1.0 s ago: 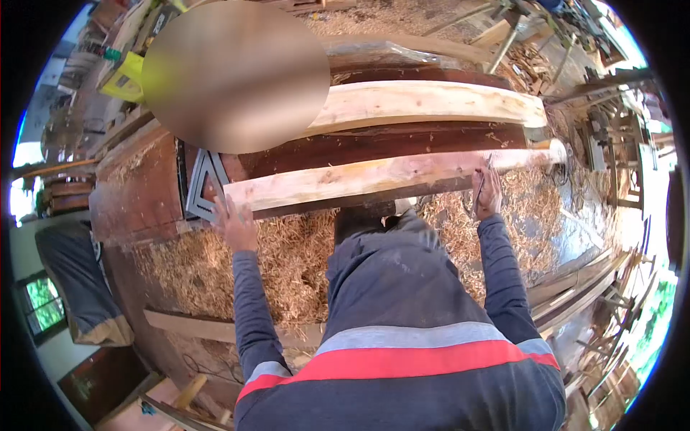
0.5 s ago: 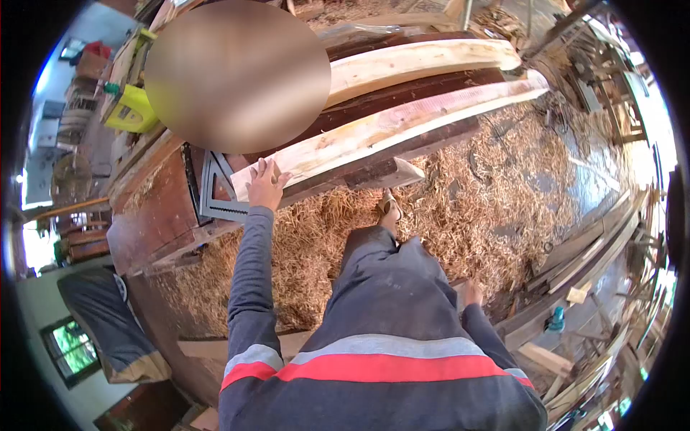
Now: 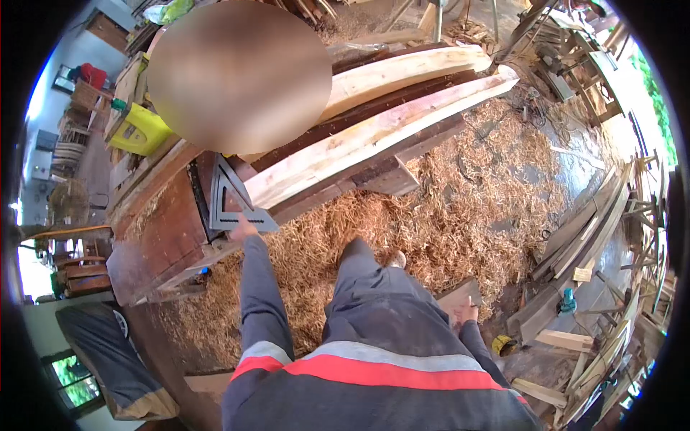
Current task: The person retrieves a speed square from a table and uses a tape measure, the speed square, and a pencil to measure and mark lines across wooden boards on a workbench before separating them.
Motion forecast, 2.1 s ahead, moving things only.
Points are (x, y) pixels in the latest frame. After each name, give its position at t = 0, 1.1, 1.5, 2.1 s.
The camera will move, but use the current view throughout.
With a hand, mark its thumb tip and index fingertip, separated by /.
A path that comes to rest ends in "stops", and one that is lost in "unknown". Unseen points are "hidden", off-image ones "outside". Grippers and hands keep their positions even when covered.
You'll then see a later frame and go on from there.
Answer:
gray metal speed square: (231, 201) (216, 209) (195, 197) (306, 245)
pencil: (470, 302) (412, 306) hidden hidden
left hand: (239, 209)/(238, 211) (217, 229)/(219, 222) (202, 236)/(193, 228) (269, 307)/(266, 293)
right hand: (469, 297)/(460, 301) (407, 299)/(411, 305) (412, 290)/(409, 297) (405, 252)/(403, 250)

